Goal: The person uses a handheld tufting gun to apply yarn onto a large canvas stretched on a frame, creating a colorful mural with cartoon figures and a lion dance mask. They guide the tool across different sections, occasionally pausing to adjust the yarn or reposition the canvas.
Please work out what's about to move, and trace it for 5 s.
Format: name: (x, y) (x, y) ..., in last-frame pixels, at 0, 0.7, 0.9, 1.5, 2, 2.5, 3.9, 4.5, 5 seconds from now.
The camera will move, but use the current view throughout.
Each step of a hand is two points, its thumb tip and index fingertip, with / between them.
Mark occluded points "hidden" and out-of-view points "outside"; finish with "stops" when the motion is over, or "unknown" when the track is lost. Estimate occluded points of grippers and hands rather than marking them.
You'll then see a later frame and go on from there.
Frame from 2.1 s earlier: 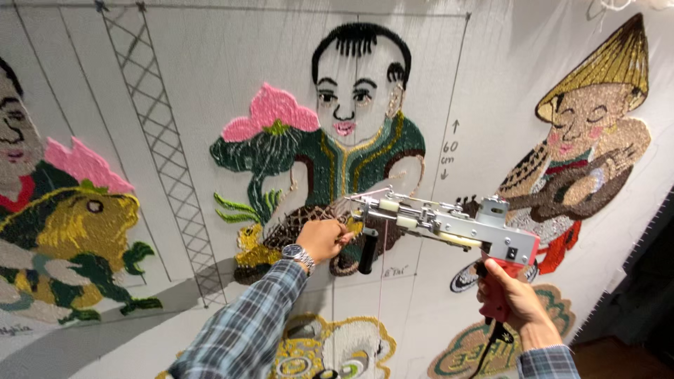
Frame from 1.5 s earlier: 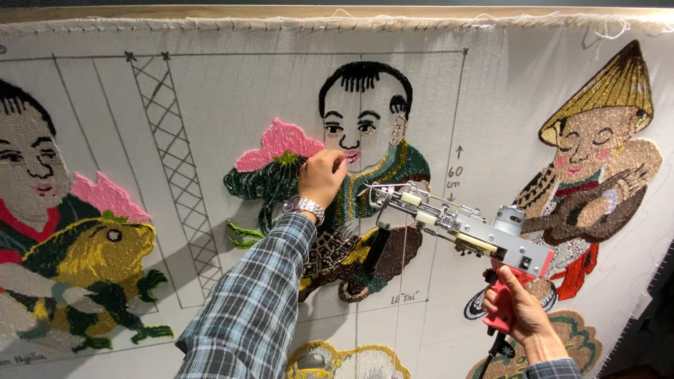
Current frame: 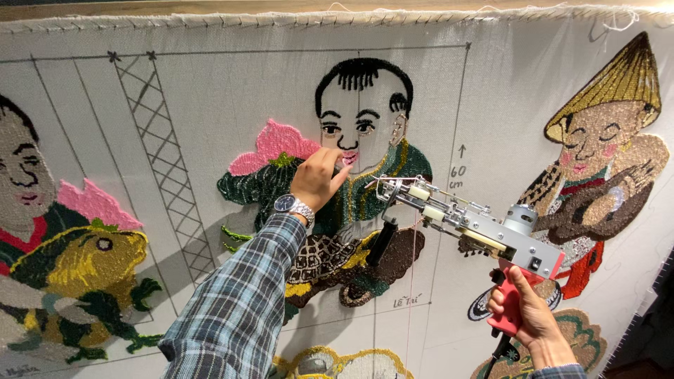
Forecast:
silver tufting gun with red handle: (479, 230) (481, 233) (482, 233) (484, 236) (482, 237) (483, 244) (416, 265) (391, 284) (385, 297)
left hand: (348, 167)/(340, 157) (338, 161)/(335, 159) (346, 161)/(340, 159) (339, 166)/(335, 163) (346, 184)/(344, 156) (347, 190)/(345, 155) (351, 290)/(351, 272) (331, 309)/(339, 303) (323, 326)/(328, 319)
right hand: (515, 270)/(502, 278) (522, 275)/(504, 281) (520, 276)/(507, 282) (525, 280)/(511, 286) (522, 281)/(507, 283) (524, 291)/(512, 298) (463, 308)/(460, 311) (443, 313)/(440, 327) (420, 329)/(438, 342)

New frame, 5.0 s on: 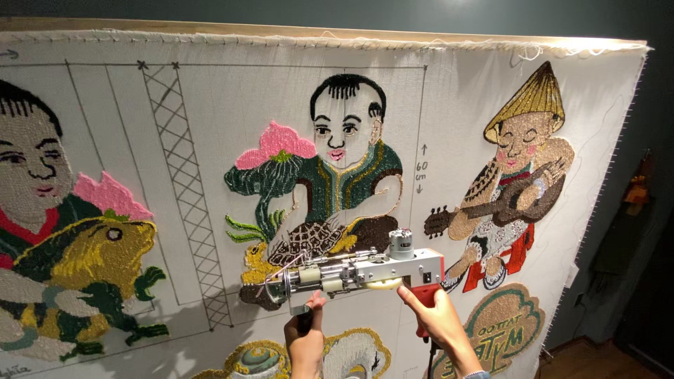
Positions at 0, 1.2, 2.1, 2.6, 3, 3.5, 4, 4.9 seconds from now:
silver tufting gun with red handle: (371, 272) (355, 283) (338, 280) (343, 283) (340, 282) (342, 287) (343, 287) (337, 290)
left hand: (318, 305)/(321, 300) (310, 322)/(305, 316) (292, 315)/(291, 316) (294, 316)/(293, 316) (294, 316)/(293, 317) (289, 321)/(293, 321) (284, 324)/(291, 322) (282, 329)/(289, 328)
right hand: (402, 289)/(417, 301) (414, 235)/(415, 221) (323, 191)/(328, 161) (324, 190)/(330, 159) (326, 191)/(330, 161) (320, 192)/(331, 160) (315, 187)/(329, 160) (306, 188)/(324, 160)

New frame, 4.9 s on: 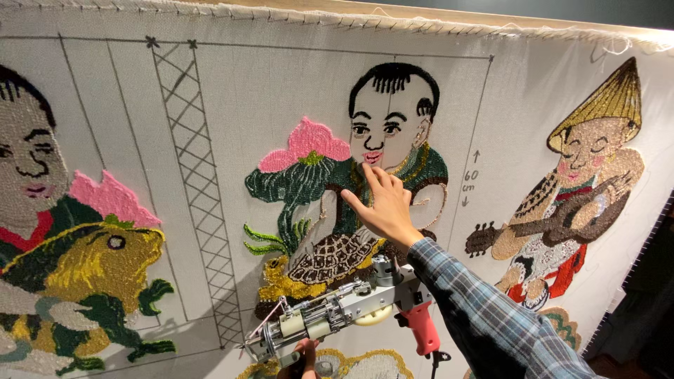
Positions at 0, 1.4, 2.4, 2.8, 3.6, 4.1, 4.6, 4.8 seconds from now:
silver tufting gun with red handle: (360, 305) (358, 308) (359, 314) (360, 313) (352, 295) (371, 280) (382, 280) (388, 283)
left hand: (299, 345)/(306, 343) (295, 344)/(301, 342) (295, 346)/(299, 343) (297, 339)/(300, 336) (302, 341)/(300, 341) (322, 328)/(324, 320) (341, 329)/(336, 318) (342, 326)/(341, 321)
right hand: (345, 197)/(366, 164) (348, 189)/(371, 153) (370, 159)/(371, 155) (368, 158)/(370, 155) (406, 167)/(404, 163) (446, 248)/(409, 268) (465, 267)/(421, 277) (459, 271)/(418, 293)

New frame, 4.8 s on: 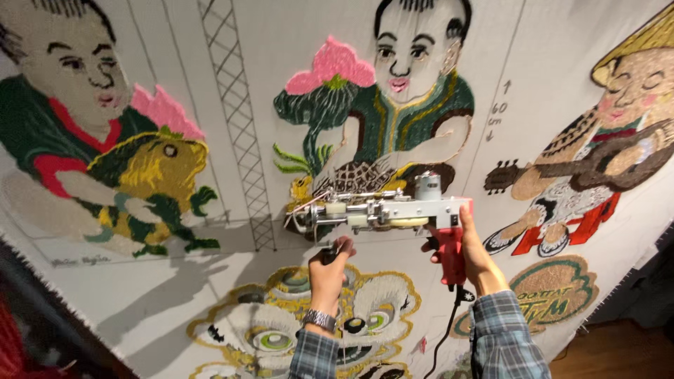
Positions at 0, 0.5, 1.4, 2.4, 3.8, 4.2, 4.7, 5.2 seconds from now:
silver tufting gun with red handle: (395, 213) (398, 218) (374, 187) (395, 199) (420, 168) (386, 176) (386, 182) (380, 196)
left hand: (348, 244)/(349, 242) (348, 244)/(346, 259) (322, 216)/(317, 226) (345, 206)/(338, 194) (365, 193)/(355, 212) (341, 210)/(329, 237) (339, 222)/(342, 229) (341, 237)/(340, 252)
right hand: (466, 207)/(425, 227) (463, 222)/(433, 235) (615, 213)/(551, 201) (622, 208)/(546, 194) (631, 222)/(563, 196) (616, 216)/(535, 193) (539, 214)/(475, 193) (559, 220)/(490, 197)

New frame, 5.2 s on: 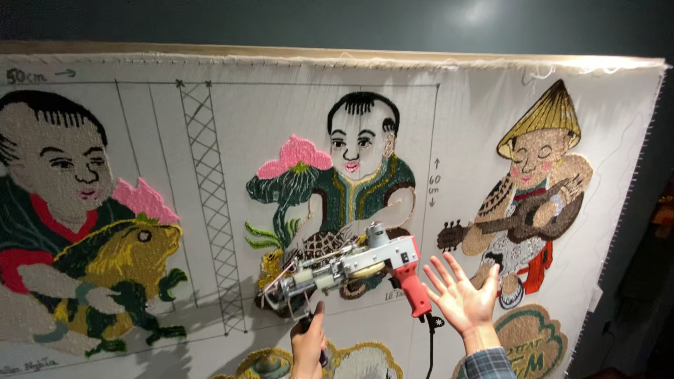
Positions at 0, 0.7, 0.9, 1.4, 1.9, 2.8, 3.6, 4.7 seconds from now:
silver tufting gun with red handle: (353, 263) (352, 269) (358, 273) (345, 277) (335, 286) (340, 327) outside outside
left hand: (321, 307)/(321, 323) (319, 315)/(314, 339) (322, 317)/(318, 335) (312, 318)/(313, 334) (297, 326)/(291, 324) (308, 360)/(307, 361) outside outside
right hand: (498, 262)/(444, 251) (434, 250)/(399, 266) (402, 268)/(395, 288) (373, 288)/(379, 296) (362, 298)/(367, 304) (364, 338)/(367, 340) outside outside

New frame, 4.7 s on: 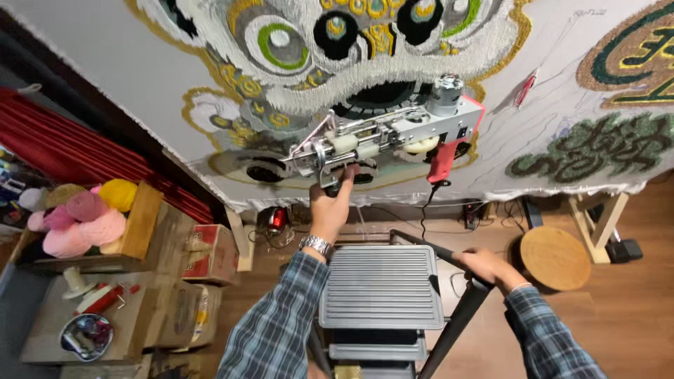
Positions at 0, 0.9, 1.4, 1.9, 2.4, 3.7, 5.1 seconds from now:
silver tufting gun with red handle: (400, 128) (408, 236) (389, 243) (301, 241) (236, 253) (149, 201) (162, 121)
black step ladder with grey treads: (379, 295) (390, 352) (382, 355) (322, 344) (244, 361) (180, 313) (101, 288)
left hand: (350, 176)/(350, 178) (361, 275)/(365, 265) (342, 295)/(347, 285) (254, 287)/(262, 279) (185, 299)/(201, 288) (104, 240)/(121, 231) (99, 150)/(118, 154)
right hand: (457, 263)/(463, 270) (467, 286)/(467, 285) (449, 289)/(456, 278) (405, 280)/(413, 275) (321, 309)/(331, 301) (255, 265)/(263, 263) (200, 163)/(219, 171)

